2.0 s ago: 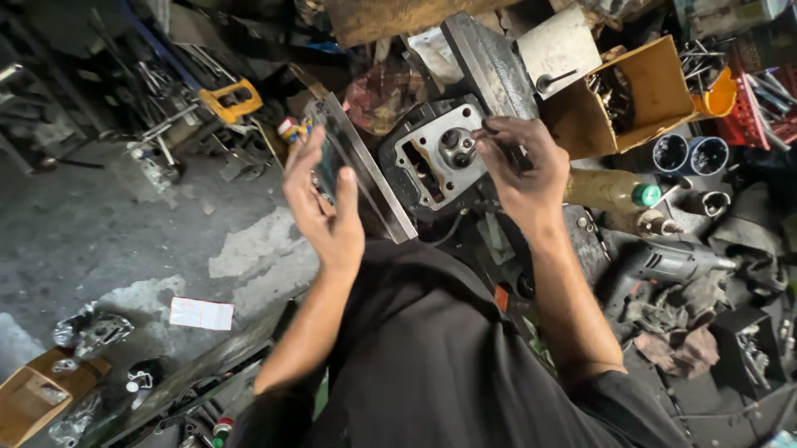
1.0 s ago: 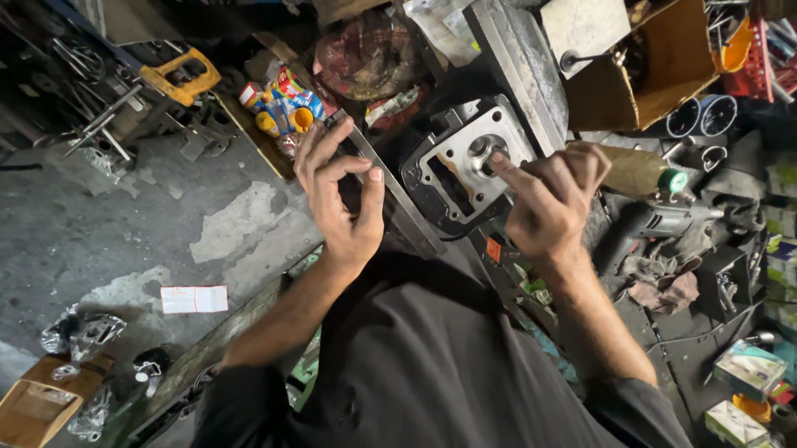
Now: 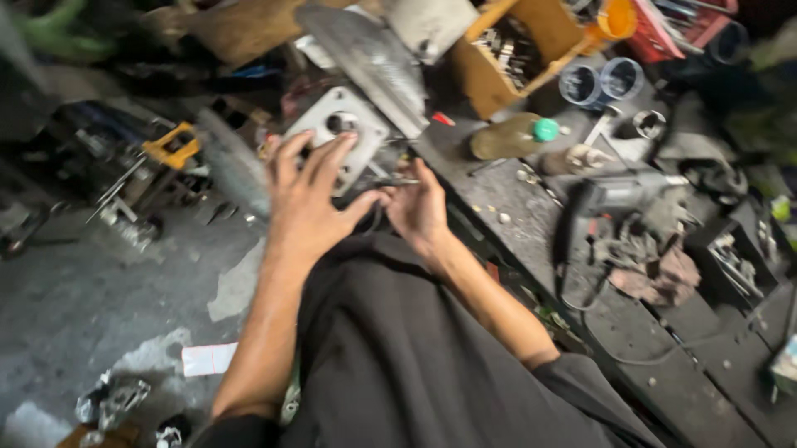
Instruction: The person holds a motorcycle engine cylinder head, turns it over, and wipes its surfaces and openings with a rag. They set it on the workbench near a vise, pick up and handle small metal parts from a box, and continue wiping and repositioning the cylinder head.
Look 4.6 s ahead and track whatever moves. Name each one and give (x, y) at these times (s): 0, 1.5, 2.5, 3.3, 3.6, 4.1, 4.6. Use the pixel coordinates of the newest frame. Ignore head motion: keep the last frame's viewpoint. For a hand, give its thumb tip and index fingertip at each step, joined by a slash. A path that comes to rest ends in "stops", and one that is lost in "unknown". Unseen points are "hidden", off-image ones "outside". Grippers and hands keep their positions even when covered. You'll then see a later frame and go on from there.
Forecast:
thin dark rod: (491, 165) (491, 165) (491, 165) (469, 186) (491, 208) hidden hidden
left hand: (375, 196)/(353, 137) (374, 186)/(357, 133) (382, 183)/(363, 140) (351, 174)/(335, 142) (352, 174)/(341, 142) (353, 195)/(339, 147) (355, 190)/(342, 152)
right hand: (419, 160)/(399, 164) (387, 150)/(366, 156) (393, 147)/(374, 147) (472, 196)/(471, 173) (501, 197)/(498, 191) (371, 179)/(363, 162) (365, 170)/(349, 158)

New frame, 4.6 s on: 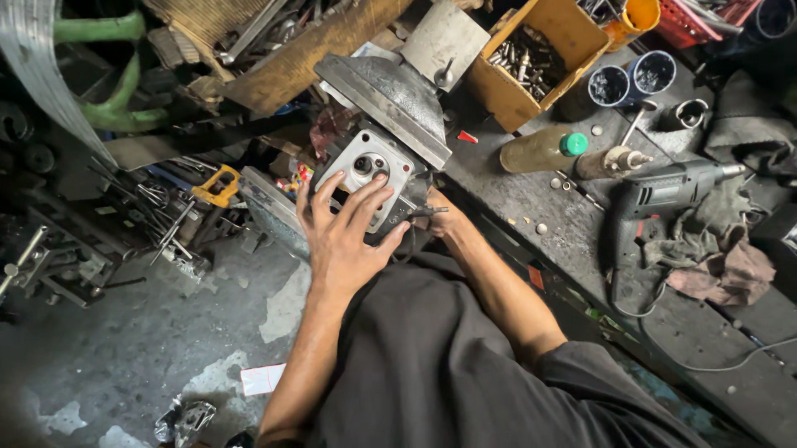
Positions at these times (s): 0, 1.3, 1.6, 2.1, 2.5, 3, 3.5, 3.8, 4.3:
left hand: (401, 223)/(387, 191) (402, 231)/(388, 180) (398, 246)/(393, 178) (400, 229)/(387, 177) (400, 228)/(376, 169) (399, 234)/(375, 175) (400, 227)/(368, 161) (402, 226)/(370, 173) (414, 240)/(381, 201)
right hand: (404, 196)/(387, 185) (396, 174)/(383, 169) (400, 174)/(387, 175) (390, 168)/(377, 167) (393, 166)/(380, 166) (392, 171)/(379, 169) (384, 173)/(373, 170) (389, 173)/(377, 169) (407, 172)/(392, 169)

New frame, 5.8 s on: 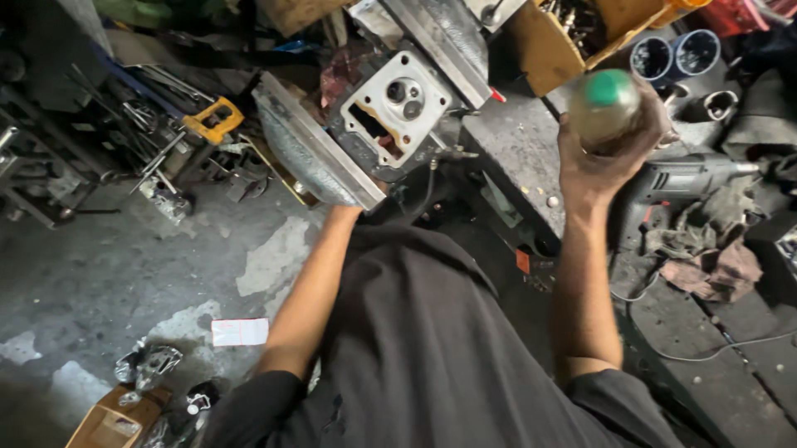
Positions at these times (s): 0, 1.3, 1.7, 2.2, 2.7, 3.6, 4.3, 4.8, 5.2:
plastic bottle with green cap: (604, 112) (662, 37) (642, 116) (642, 101) stops
left hand: (392, 168)/(378, 147) (437, 159)/(433, 140) (435, 155)/(431, 139) (433, 154)/(428, 137) (430, 153)/(423, 130) (435, 148)/(425, 122) (435, 144)/(421, 121) (433, 150)/(446, 147) (436, 160)/(443, 155)
right hand: (569, 121)/(638, 100) (582, 67)/(693, 19) (605, 115)/(701, 99) (612, 93)/(705, 84) (511, 123)/(524, 92) (427, 160)/(411, 95) (432, 116)/(419, 122) (430, 112)/(410, 114) (425, 115)/(403, 120)

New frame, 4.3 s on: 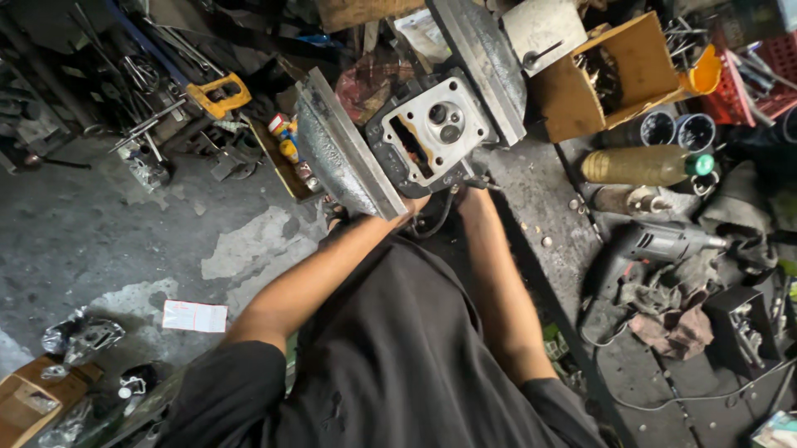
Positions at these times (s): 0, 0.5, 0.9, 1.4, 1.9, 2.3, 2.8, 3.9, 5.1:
left hand: (447, 168)/(436, 143) (444, 173)/(454, 172) (443, 183)/(449, 178) (445, 182)/(450, 176) (443, 175)/(445, 171) (452, 192)/(452, 183) (444, 190)/(439, 174) (442, 198)/(439, 187) (445, 198)/(436, 181)
right hand: (450, 141)/(435, 144) (449, 137)/(427, 135) (443, 138)/(419, 139) (426, 166)/(421, 153) (443, 179)/(426, 178) (437, 180)/(424, 178) (436, 187)/(424, 185) (431, 183)/(420, 176) (436, 148)/(417, 149)

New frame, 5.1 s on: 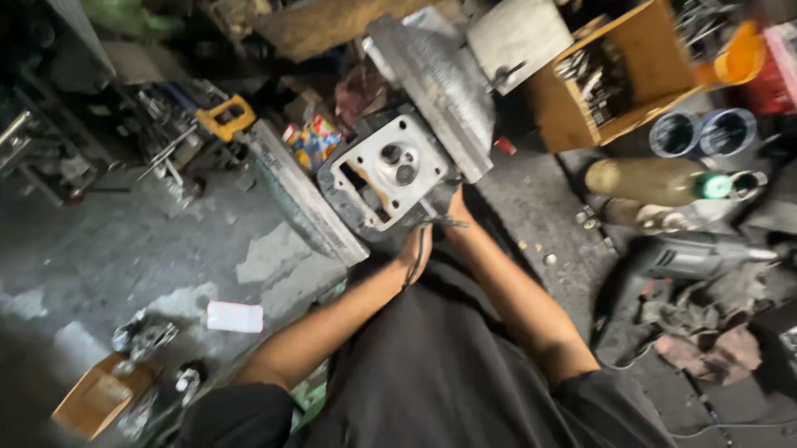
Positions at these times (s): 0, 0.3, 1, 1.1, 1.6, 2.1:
left hand: (440, 216)/(432, 197) (410, 185)/(436, 183) (363, 307)/(379, 295) (343, 279)/(370, 275) (342, 185)/(356, 175) (339, 195)/(350, 196)
right hand: (423, 168)/(405, 168) (433, 178)/(411, 179) (460, 221)/(449, 213) (457, 225)/(446, 218) (463, 261)/(453, 255) (443, 287)/(433, 279)

